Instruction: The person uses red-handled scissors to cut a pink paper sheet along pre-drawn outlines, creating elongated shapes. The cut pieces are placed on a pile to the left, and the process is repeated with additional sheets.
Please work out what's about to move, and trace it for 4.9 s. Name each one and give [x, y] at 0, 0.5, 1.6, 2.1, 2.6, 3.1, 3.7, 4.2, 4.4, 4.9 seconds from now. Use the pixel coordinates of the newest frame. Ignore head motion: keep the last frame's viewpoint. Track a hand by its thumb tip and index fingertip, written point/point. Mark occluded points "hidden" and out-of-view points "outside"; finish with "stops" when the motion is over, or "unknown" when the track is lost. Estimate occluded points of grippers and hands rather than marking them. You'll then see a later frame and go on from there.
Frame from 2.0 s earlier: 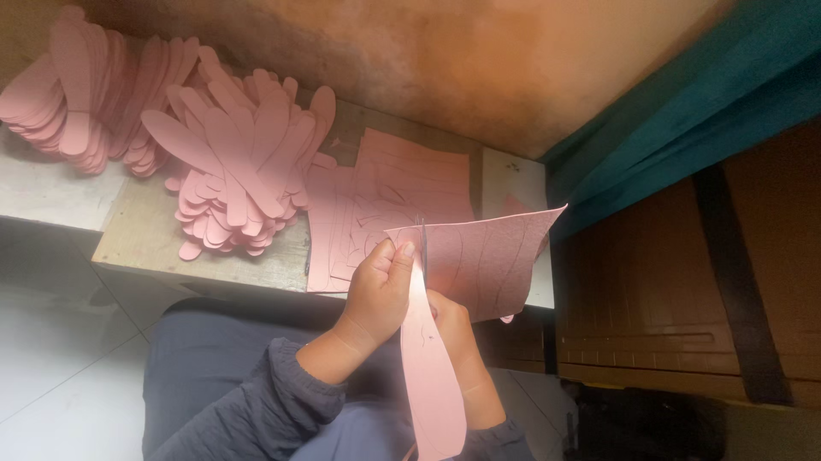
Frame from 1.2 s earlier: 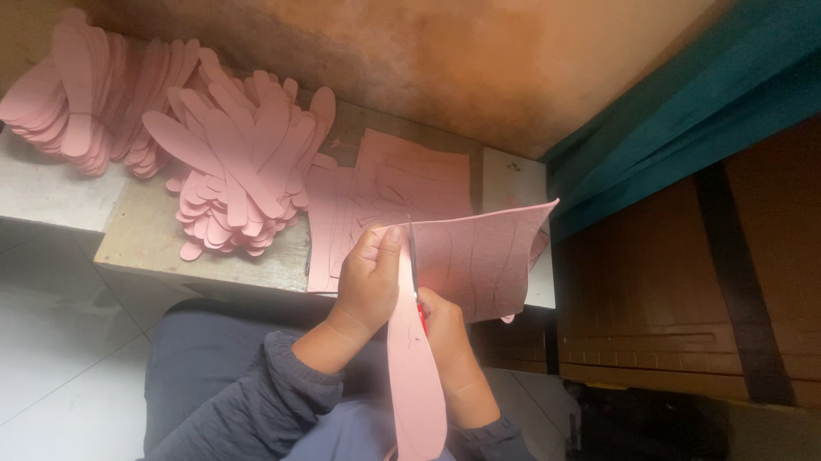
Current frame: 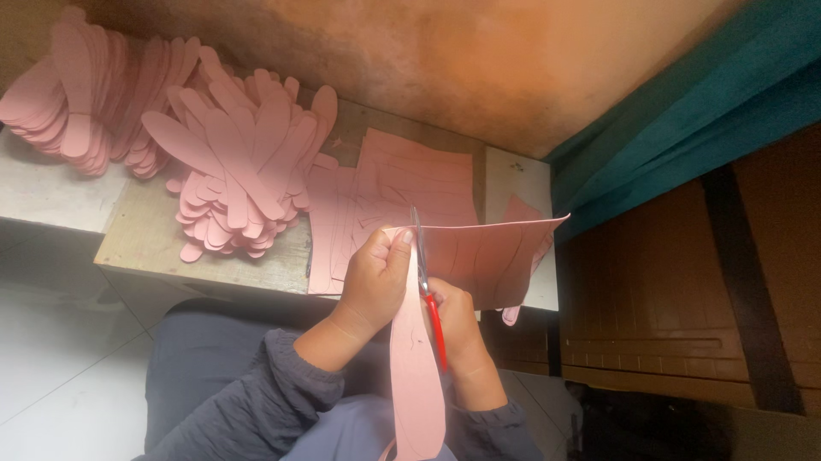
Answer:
red-handled scissors: [427, 292] [433, 289] [417, 278] [420, 292] [429, 295] [435, 297] [438, 288] [434, 279] [430, 276] [440, 242]
pink paper sheet with outlines: [482, 260] [490, 265] [492, 280] [482, 274] [484, 284] [478, 292] [477, 280] [480, 269] [481, 271] [480, 248]
elongated pink paper cutout: [413, 352] [408, 355] [354, 323] [360, 349] [357, 353] [345, 343] [403, 237] [405, 224] [407, 226] [364, 200]
left hand: [408, 235]/[413, 238] [415, 237]/[417, 248] [397, 220]/[406, 229] [406, 236]/[409, 253] [411, 247]/[413, 262] [413, 257]/[412, 259] [411, 248]/[407, 253] [417, 240]/[412, 246] [416, 243]/[406, 243] [419, 224]/[412, 213]
right hand: [412, 297]/[411, 299] [426, 297]/[425, 304] [402, 286]/[412, 293] [399, 303]/[391, 297] [412, 310]/[409, 289] [419, 311]/[433, 314] [426, 301]/[443, 313] [422, 292]/[426, 289] [416, 290]/[425, 305] [423, 250]/[439, 265]

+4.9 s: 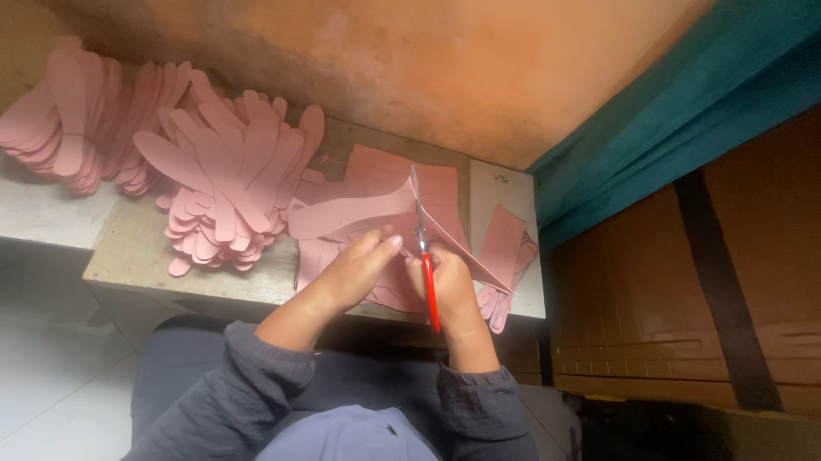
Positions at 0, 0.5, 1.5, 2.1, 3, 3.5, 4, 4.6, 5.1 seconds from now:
red-handled scissors: [425, 251] [425, 246] [451, 228] [422, 281] [422, 285] [420, 284] [423, 288] [424, 297] [415, 296]
pink paper sheet with outlines: [459, 254] [444, 215] [438, 242] stops
elongated pink paper cutout: [349, 211] [292, 155] [275, 151] [292, 140] [277, 158] [282, 167] [283, 163] [312, 146] [340, 124]
left hand: [402, 234]/[397, 223] [401, 186]/[405, 191] [378, 211]/[384, 210] [393, 226]/[392, 219] [403, 229]/[384, 244] [405, 231]/[387, 244] [398, 230]/[393, 229] [394, 238]/[388, 238] [388, 227]/[374, 236]
right hand: [408, 260]/[424, 274] [403, 256]/[403, 261] [433, 237]/[433, 237] [399, 296]/[401, 275] [397, 297]/[394, 280] [400, 291]/[399, 287] [406, 298]/[408, 296] [410, 309]/[414, 315] [402, 306]/[403, 313]

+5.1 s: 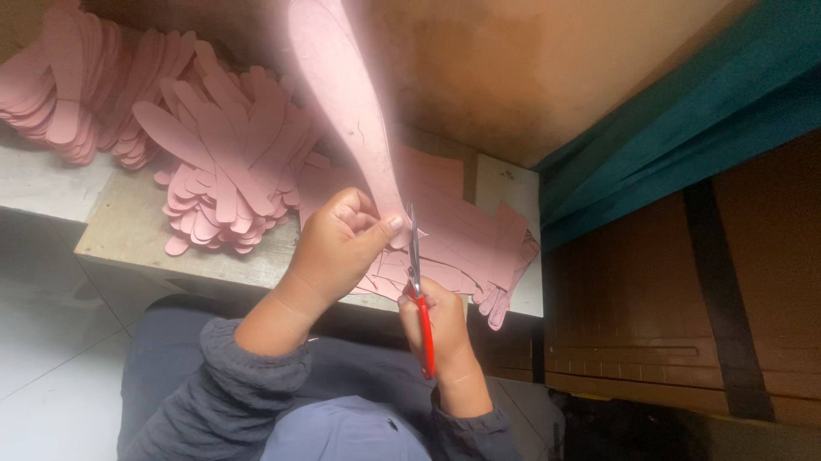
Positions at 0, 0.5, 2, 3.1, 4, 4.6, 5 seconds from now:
elongated pink paper cutout: [353, 109] [391, 109] [380, 132] [360, 272] [385, 304] stops
left hand: [396, 219]/[380, 227] [395, 216]/[382, 231] [388, 219]/[381, 241] [346, 209]/[358, 218] [385, 233]/[394, 238] [386, 234]/[395, 244] [382, 236]/[386, 249]
right hand: [404, 299]/[404, 306] [385, 310]/[381, 303] [390, 307]/[384, 307] [397, 314]/[388, 298] [403, 322]/[384, 312] [395, 318]/[383, 312] [397, 307]/[388, 315]

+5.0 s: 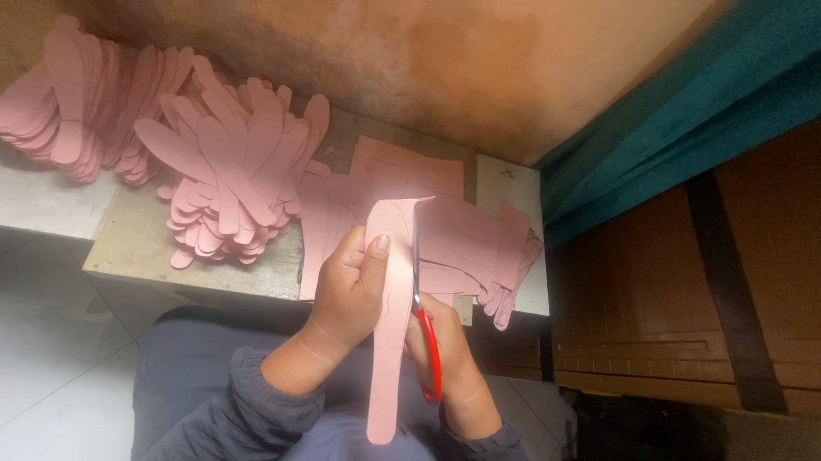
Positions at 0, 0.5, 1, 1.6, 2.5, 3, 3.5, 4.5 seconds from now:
red-handled scissors: [418, 303] [418, 303] [429, 304] [429, 302] [430, 304] [432, 307] [431, 312] [419, 320]
elongated pink paper cutout: [393, 312] [390, 312] [395, 334] [390, 332] [376, 347] [356, 353] [335, 352] [331, 324]
left hand: [384, 241]/[389, 254] [383, 242]/[394, 246] [407, 262]/[413, 271] [403, 257]/[413, 264] [401, 268]/[415, 275] [398, 282]/[420, 283] [386, 284]/[406, 285] [378, 271]/[396, 269]
right hand: [401, 311]/[393, 319] [402, 311]/[393, 313] [408, 305]/[399, 303] [409, 304]/[405, 314] [415, 308]/[409, 317] [413, 317]/[413, 319] [417, 323]/[422, 331] [397, 333]/[404, 331]

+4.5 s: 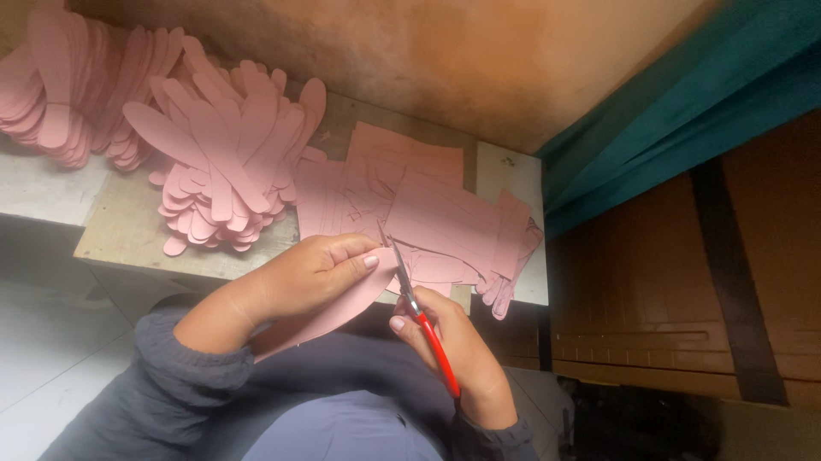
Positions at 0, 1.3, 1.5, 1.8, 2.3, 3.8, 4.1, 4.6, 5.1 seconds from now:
red-handled scissors: [416, 310] [419, 311] [422, 316] [421, 319] [439, 281] [362, 316] [367, 312] [374, 305] [376, 308]
elongated pink paper cutout: [326, 314] [333, 319] [326, 319] [316, 314] [340, 277] [314, 194] [317, 196] [328, 200] [325, 201]
left hand: [374, 260]/[392, 258] [383, 263]/[400, 263] [376, 269]/[394, 264] [370, 276]/[380, 279] [364, 202]/[373, 199] [308, 202]/[308, 211] [310, 203]/[314, 208] [322, 197]/[325, 209] [317, 200]/[325, 204]
right hand: [392, 323]/[400, 321] [401, 323]/[404, 325] [405, 328]/[410, 331] [408, 333]/[413, 333] [412, 291]/[415, 297] [333, 351]/[329, 323] [338, 346]/[340, 327] [354, 325]/[355, 324] [358, 317]/[360, 319]

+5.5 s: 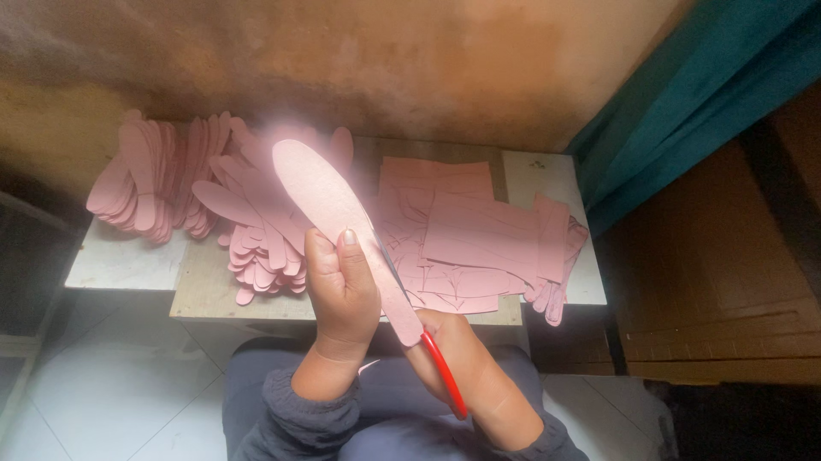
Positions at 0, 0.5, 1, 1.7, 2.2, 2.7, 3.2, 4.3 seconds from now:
red-handled scissors: [421, 328] [426, 331] [442, 325] [438, 324] [441, 313] [439, 313] [445, 308] [438, 262]
elongated pink paper cutout: [354, 236] [362, 252] [386, 257] [381, 253] [400, 265] [396, 266] [409, 275] [413, 259]
left hand: [348, 238]/[355, 242] [340, 227]/[354, 222] [384, 254]/[382, 244] [376, 252]/[373, 242] [394, 263]/[396, 247] [391, 262]/[389, 255] [407, 269]/[407, 254] [409, 253]/[411, 246]
right hand: [403, 333]/[409, 344] [399, 349]/[407, 346] [410, 343]/[405, 339] [428, 342]/[422, 343] [415, 330]/[402, 319] [418, 326]/[414, 331] [417, 321]/[413, 325] [421, 273]/[413, 278]

